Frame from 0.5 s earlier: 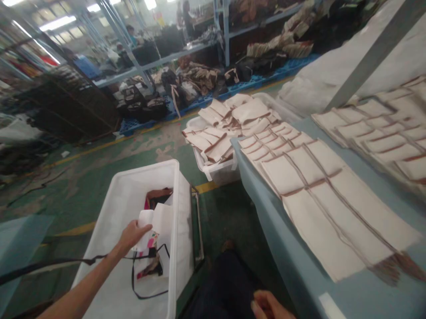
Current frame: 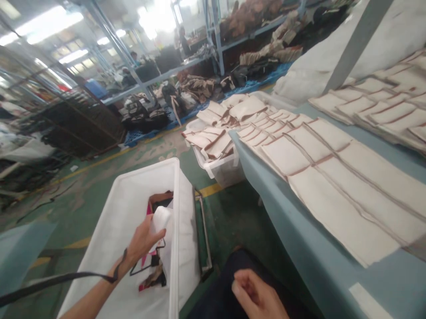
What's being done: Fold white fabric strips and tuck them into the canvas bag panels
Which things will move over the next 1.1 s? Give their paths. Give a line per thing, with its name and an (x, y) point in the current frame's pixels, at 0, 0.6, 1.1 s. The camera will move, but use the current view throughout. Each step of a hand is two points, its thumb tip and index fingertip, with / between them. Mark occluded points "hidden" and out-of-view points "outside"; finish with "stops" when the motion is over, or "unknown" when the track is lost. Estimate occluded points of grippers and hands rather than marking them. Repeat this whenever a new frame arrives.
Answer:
white power bank with black cable: (160, 220) (152, 254) (151, 267)
left hand: (163, 227)/(158, 219) (147, 272)/(154, 252) (108, 274)/(130, 261)
right hand: (233, 283)/(233, 286) (147, 251)/(156, 242) (151, 257)/(161, 249)

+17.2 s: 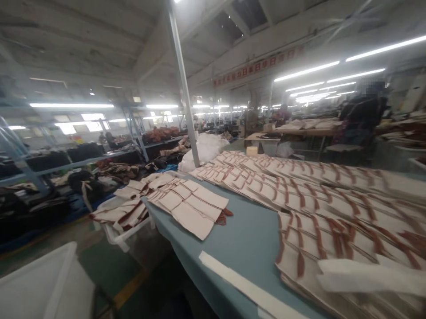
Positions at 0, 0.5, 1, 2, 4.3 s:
canvas bag panel with brown trim: (201, 211) (201, 211) (201, 211) (204, 196) (197, 197)

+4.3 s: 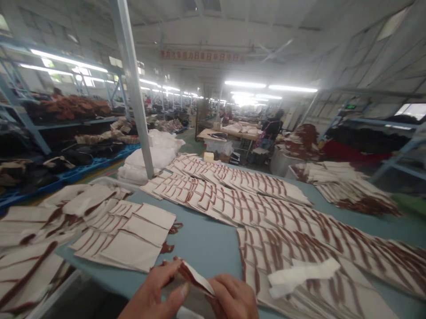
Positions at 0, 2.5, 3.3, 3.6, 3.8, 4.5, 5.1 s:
canvas bag panel with brown trim: (193, 285) (179, 247) stops
single white fabric strip: hidden hidden hidden hidden hidden (314, 286) (304, 288)
right hand: (209, 292)/(203, 285) outside (295, 305)/(292, 305) (289, 291)/(284, 293) (288, 286)/(284, 293) (314, 293)/(318, 312) (306, 292)/(306, 310)

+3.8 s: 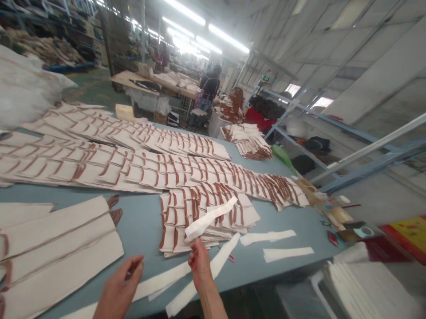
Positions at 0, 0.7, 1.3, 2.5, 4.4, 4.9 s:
stack of white fabric strips: (210, 218) (210, 218) (213, 216) (226, 207) (117, 259) (136, 269)
left hand: (143, 265)/(143, 261) (181, 242)/(184, 243) (196, 226)/(194, 235) (228, 210)/(224, 206) (80, 304)/(105, 285) unknown
right hand: (197, 238)/(195, 242) (211, 239)/(214, 249) (207, 238)/(208, 249) (229, 212)/(228, 212) (104, 271)/(98, 244) (111, 279)/(112, 238)

